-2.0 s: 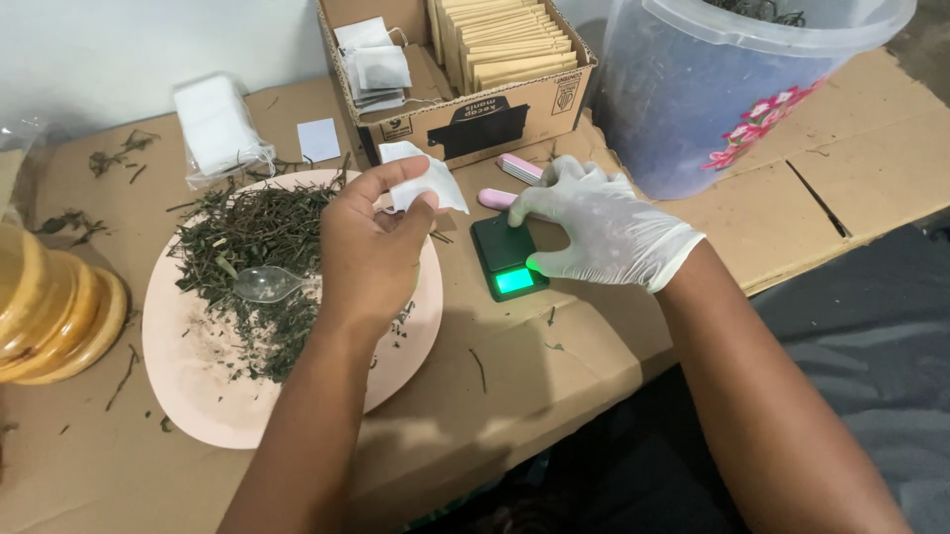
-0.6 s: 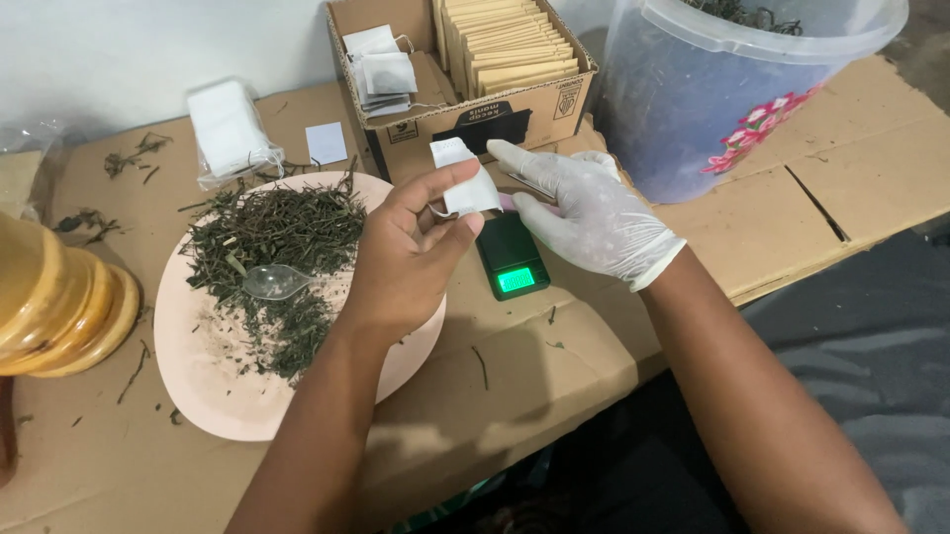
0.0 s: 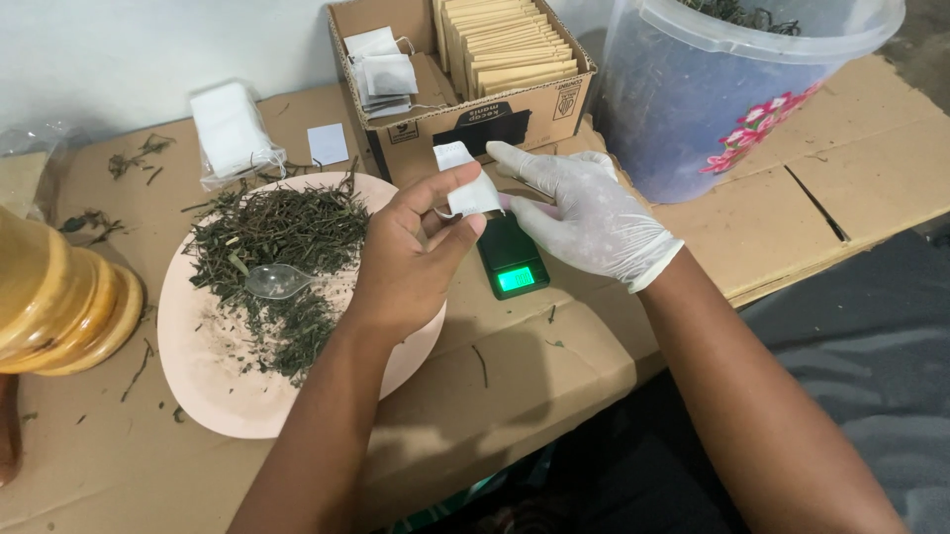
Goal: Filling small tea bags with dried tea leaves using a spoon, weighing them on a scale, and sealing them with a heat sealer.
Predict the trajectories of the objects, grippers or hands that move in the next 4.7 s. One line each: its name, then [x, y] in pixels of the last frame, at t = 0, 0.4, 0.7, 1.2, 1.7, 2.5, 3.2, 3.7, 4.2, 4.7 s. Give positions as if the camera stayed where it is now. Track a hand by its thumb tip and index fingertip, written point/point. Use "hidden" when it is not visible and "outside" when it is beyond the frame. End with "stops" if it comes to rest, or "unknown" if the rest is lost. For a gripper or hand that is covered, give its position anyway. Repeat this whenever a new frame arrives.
white drawstring tea bag: [468, 181] [468, 181] [469, 182] [478, 180] [494, 245] [489, 236] [489, 235] [476, 230] [485, 237] [486, 239]
left hand: [480, 218]/[475, 169] [479, 219]/[476, 170] [479, 220]/[476, 171] [477, 220]/[481, 174] [474, 245]/[476, 237] [470, 241]/[464, 220] [465, 240]/[466, 218] [457, 230]/[455, 204] stops
right hand: [523, 207]/[489, 144] [524, 210]/[491, 149] [523, 212]/[489, 150] [516, 190]/[483, 144] [504, 213]/[496, 188] [524, 208]/[516, 188] [526, 208]/[514, 187] [482, 247]/[479, 222] [497, 237]/[496, 215] [496, 236]/[494, 218]

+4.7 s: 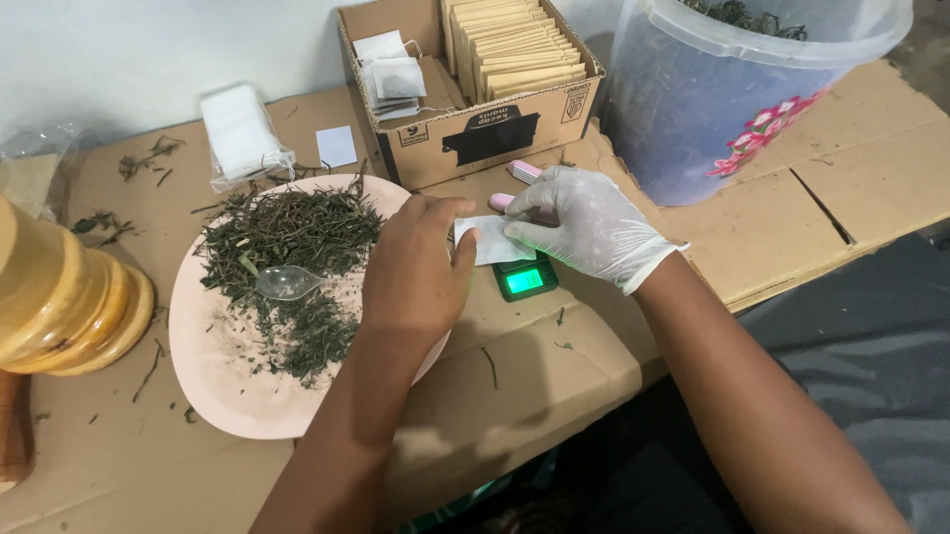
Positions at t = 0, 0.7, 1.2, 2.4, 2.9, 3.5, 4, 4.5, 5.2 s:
white drawstring tea bag: [494, 240] [492, 240] [474, 186] [261, 222] [273, 248] [263, 243] [251, 240] [259, 238] [281, 230]
clear plastic spoon: [316, 282] [316, 282] [316, 282] [316, 282] [316, 282] [316, 282] [339, 252] [334, 218] [350, 202]
left hand: [469, 233]/[466, 209] [470, 234]/[466, 209] [469, 208]/[415, 162] [258, 233]/[257, 219] [253, 237]/[263, 227] [264, 248]/[251, 242] [250, 249]/[240, 246] [248, 258]/[249, 250] [210, 238]/[228, 231]
right hand: [505, 238]/[502, 219] [494, 251]/[491, 230] [487, 193]/[487, 180] [282, 219]/[279, 178] [298, 225]/[293, 196] [381, 290]/[387, 267] [357, 256]/[357, 226] [371, 193]/[389, 166] [380, 192]/[393, 168]

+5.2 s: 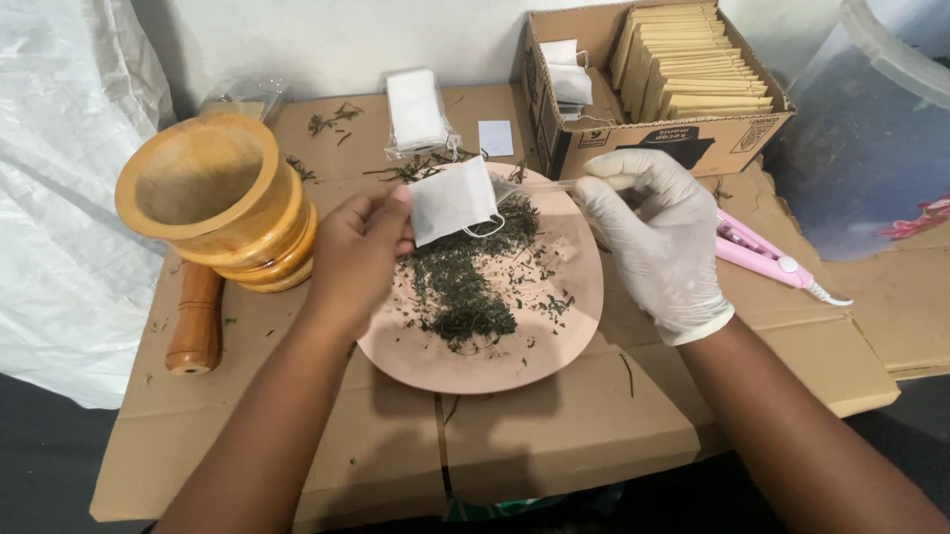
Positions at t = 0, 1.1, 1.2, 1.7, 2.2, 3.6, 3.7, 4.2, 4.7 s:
white drawstring tea bag: [453, 202] [461, 209] [462, 211] [462, 210] [462, 211] [455, 209] [455, 208] [441, 210] [421, 199]
clear plastic spoon: [543, 187] [533, 200] [533, 202] [533, 201] [531, 205] [529, 201] [529, 201] [540, 193] [550, 178]
left hand: [400, 197]/[403, 194] [420, 210]/[416, 198] [421, 212]/[418, 199] [422, 212]/[419, 195] [423, 216]/[417, 196] [421, 214]/[410, 178] [444, 237]/[410, 166] [443, 244]/[427, 189] [419, 232]/[403, 181]
right hand: [574, 183]/[590, 163] [551, 199]/[549, 179] [552, 199]/[550, 178] [559, 198]/[555, 178] [560, 196]/[557, 178] [572, 191]/[563, 175] [571, 194]/[563, 178] [584, 183]/[574, 172] [612, 165]/[609, 150]

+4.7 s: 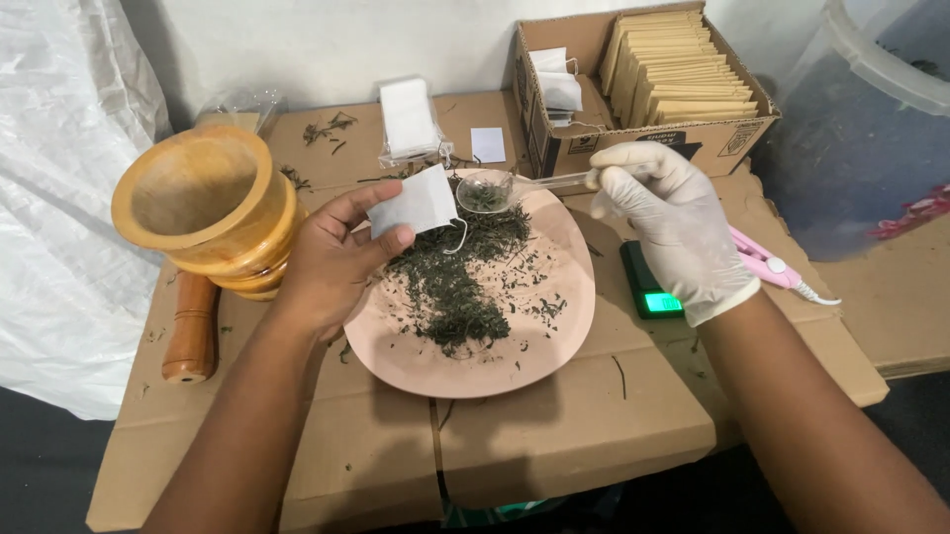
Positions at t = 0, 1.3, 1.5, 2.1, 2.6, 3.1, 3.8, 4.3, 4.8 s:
white drawstring tea bag: [414, 205] [426, 206] [435, 212] [456, 219] [451, 229] [448, 228] [407, 215] [406, 210] [434, 217]
clear plastic spoon: [540, 182] [540, 181] [538, 191] [527, 208] [518, 218] [516, 219] [538, 189] [551, 207] [548, 190]
left hand: [413, 238]/[396, 187] [424, 241]/[407, 189] [435, 244]/[417, 191] [420, 244]/[436, 188] [393, 203]/[436, 190] [376, 198]/[432, 194] [334, 192]/[391, 179] [367, 211]/[380, 176] [419, 239]/[411, 178]
right hand: [601, 169]/[598, 154] [594, 176]/[597, 155] [584, 184]/[584, 164] [562, 201]/[561, 179] [546, 214]/[537, 194] [549, 213]/[543, 192] [592, 181]/[583, 167] [590, 199]/[585, 180] [607, 180]/[604, 167]

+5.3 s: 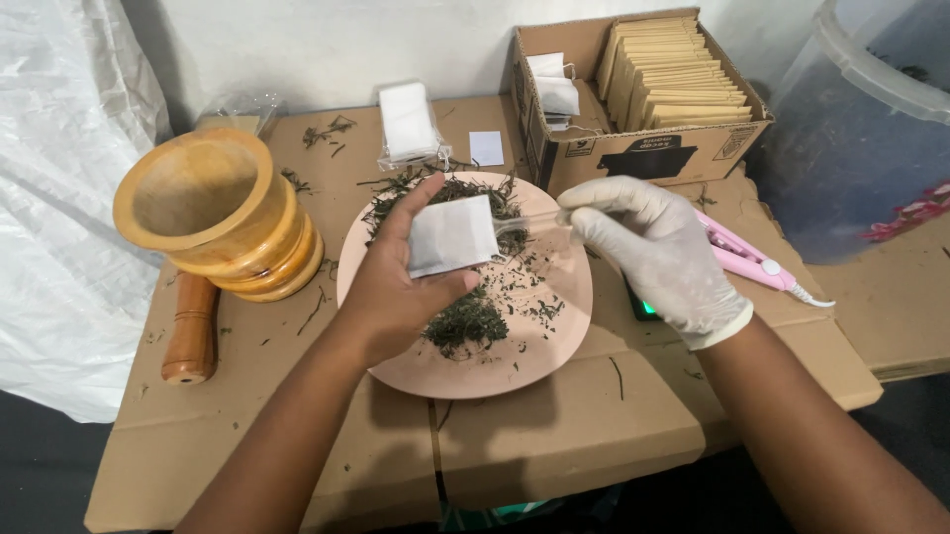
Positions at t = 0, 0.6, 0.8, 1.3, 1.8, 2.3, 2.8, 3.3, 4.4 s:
white drawstring tea bag: [453, 236] [455, 252] [454, 258] [454, 260] [450, 257] [438, 245] [415, 229] [381, 212] [484, 250]
clear plastic spoon: [524, 223] [518, 239] [516, 241] [514, 240] [509, 242] [513, 233] [531, 211] [536, 228] hidden
left hand: [471, 279]/[440, 184] [405, 212]/[430, 176] [398, 206]/[441, 185] [400, 208]/[449, 198] [401, 214]/[446, 209] [382, 210]/[427, 209] [361, 203]/[406, 206] [333, 196]/[370, 192] [485, 275]/[455, 212]
right hand: [568, 218]/[560, 195] [564, 235]/[546, 220] [562, 234]/[544, 224] [557, 234]/[542, 228] [541, 242]/[528, 226] [562, 221]/[548, 207] [590, 201]/[576, 190] [591, 214]/[577, 201] [505, 259]/[496, 232]

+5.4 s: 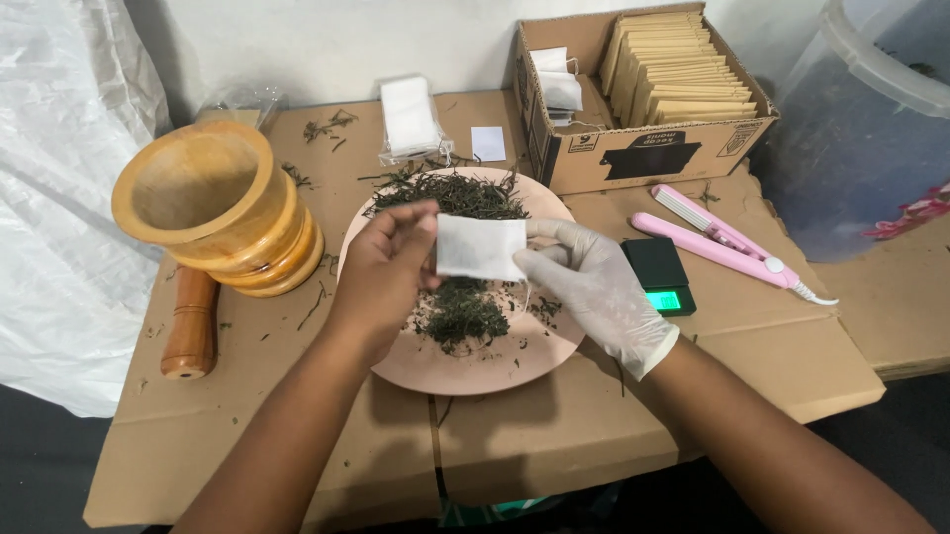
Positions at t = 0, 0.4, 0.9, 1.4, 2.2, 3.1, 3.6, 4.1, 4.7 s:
white drawstring tea bag: [481, 248] [494, 245] [488, 250] [497, 244] [451, 207] [565, 162] [680, 183] [662, 219] [647, 239]
left hand: [428, 232]/[437, 216] [461, 247]/[477, 232] [452, 224]/[445, 216] [435, 257]/[459, 237] [419, 223]/[427, 205] [578, 254]/[585, 193] [638, 201]/[621, 174] [640, 219]/[638, 200] [624, 241]/[611, 238]
right hand: [512, 260]/[509, 228] [538, 236]/[517, 221] [520, 245]/[514, 241] [530, 241]/[508, 219] [514, 266]/[522, 177] [568, 200]/[559, 184] [668, 201]/[672, 188] [667, 218]/[652, 204] [677, 232]/[673, 201]

